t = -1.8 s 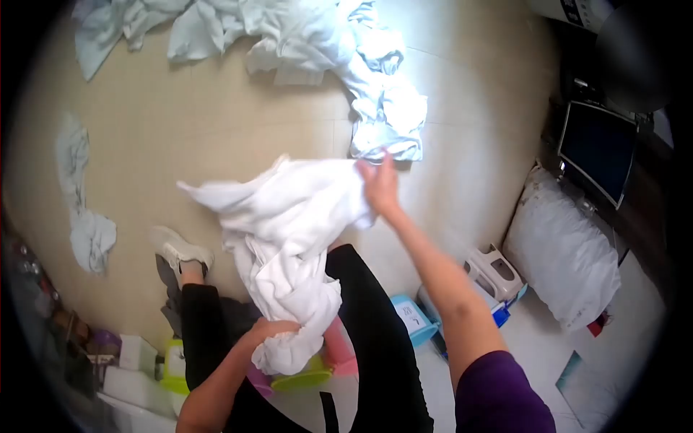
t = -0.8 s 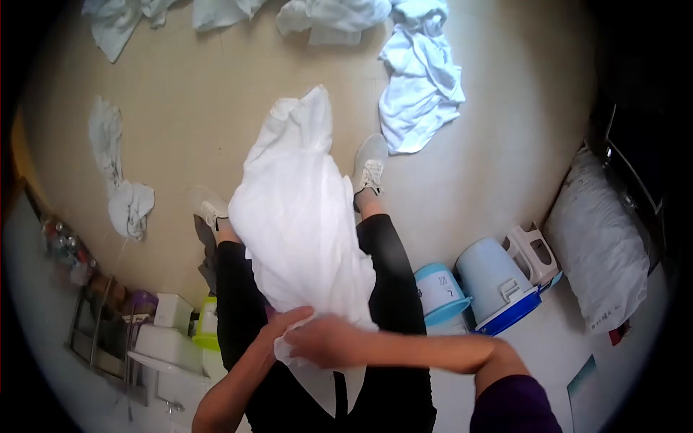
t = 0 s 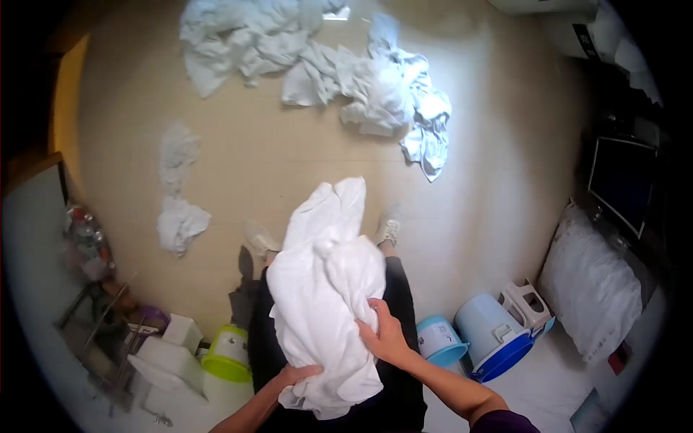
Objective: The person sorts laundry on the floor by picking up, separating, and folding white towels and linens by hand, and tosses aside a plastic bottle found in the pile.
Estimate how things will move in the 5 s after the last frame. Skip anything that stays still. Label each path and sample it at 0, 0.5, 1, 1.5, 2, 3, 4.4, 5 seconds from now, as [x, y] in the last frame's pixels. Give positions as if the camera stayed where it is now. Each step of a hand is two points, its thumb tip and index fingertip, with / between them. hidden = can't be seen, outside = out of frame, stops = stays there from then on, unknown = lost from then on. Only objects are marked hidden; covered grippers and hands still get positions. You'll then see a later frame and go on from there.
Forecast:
bundle of white towels: [325, 303] [287, 301] hidden hidden hidden hidden hidden hidden
bundle of white towels: [181, 222] [181, 222] [181, 222] [181, 222] [181, 222] [210, 198] [277, 224] [274, 216]
white towel: [311, 78] [311, 78] [311, 78] [311, 78] [311, 78] [311, 78] [311, 78] [290, 105]
left hand: [319, 366]/[319, 351] [285, 369]/[268, 321] unknown
right hand: [363, 317]/[375, 298] [348, 327]/[347, 314] unknown

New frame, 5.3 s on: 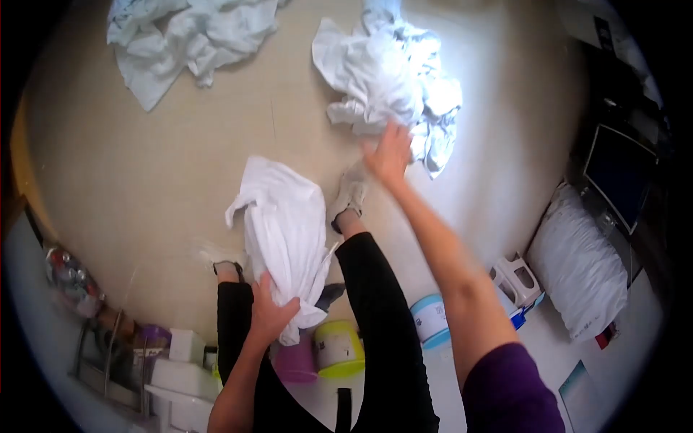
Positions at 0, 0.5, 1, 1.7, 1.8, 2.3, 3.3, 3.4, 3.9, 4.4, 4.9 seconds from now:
bundle of white towels: [284, 238] [306, 253] [313, 299] [293, 239] [293, 238] [304, 234] [293, 266] [282, 242] [195, 190] [65, 232] hidden
white towel: [338, 56] [338, 56] [338, 56] [338, 56] [306, 87] [353, 105] hidden hidden hidden hidden hidden
white towel: [154, 67] [154, 67] [154, 67] [154, 67] [154, 67] [154, 67] [154, 67] [154, 67] [154, 67] [84, 105] hidden
left hand: [295, 301]/[282, 279] [298, 309]/[310, 298] [291, 371]/[293, 362] [287, 294]/[290, 291] [290, 296]/[290, 290] [302, 275]/[304, 272] [298, 302]/[301, 300] [281, 293]/[293, 293] [191, 249]/[211, 244] [95, 303]/[125, 297] unknown
right hand: [367, 146]/[385, 127] [341, 347]/[333, 330] [348, 108]/[346, 96] [351, 137]/[351, 118] [358, 122]/[355, 101] [387, 83]/[400, 78] [373, 250]/[370, 238] [331, 319]/[317, 310] [181, 27]/[171, 14] unknown

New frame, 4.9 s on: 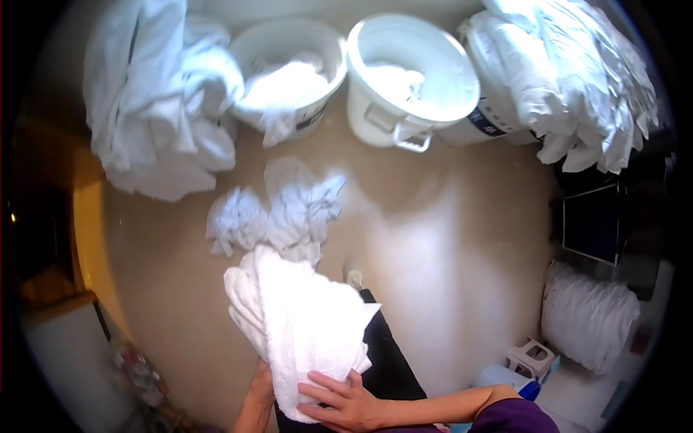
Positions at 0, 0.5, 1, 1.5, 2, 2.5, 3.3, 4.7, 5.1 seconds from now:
bundle of white towels: [301, 325] [449, 53] [413, 71] stops
bundle of white towels: [237, 219] [237, 219] [237, 219] [232, 227] [234, 293] [225, 274] [179, 283] [207, 295] [234, 291]
white towel: [325, 197] [325, 197] [325, 197] [325, 197] [325, 197] [325, 197] [296, 198] [318, 208] [318, 208]
white towel: [293, 257] [293, 257] [293, 257] [293, 257] [293, 257] [293, 257] [293, 257] [277, 270] [282, 293]
left hand: [276, 350]/[286, 337] [416, 83]/[423, 76] [286, 306]/[286, 306] [228, 295]/[226, 295] [241, 308]/[242, 301] [237, 307]/[242, 313] [160, 298]/[152, 289] [187, 313]/[191, 310] [212, 302]/[223, 300]
right hand: [318, 416]/[307, 406] [472, 121]/[470, 108] [320, 277]/[313, 273] [245, 254]/[251, 246] [235, 214]/[247, 214] [269, 253]/[272, 254] [271, 217]/[274, 223] [274, 260]/[283, 255] [287, 271]/[297, 263]

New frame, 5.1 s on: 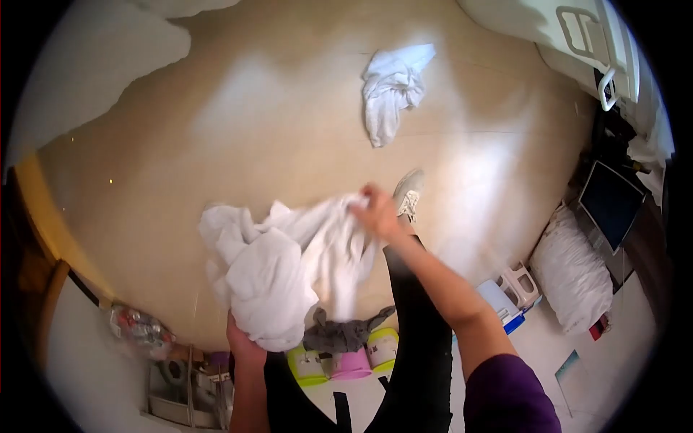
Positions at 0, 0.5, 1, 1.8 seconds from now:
bundle of white towels: [265, 276] [377, 282] hidden hidden
left hand: [231, 306]/[245, 291] [352, 337]/[354, 318] unknown
right hand: [350, 209]/[364, 191] [402, 315]/[408, 282] unknown

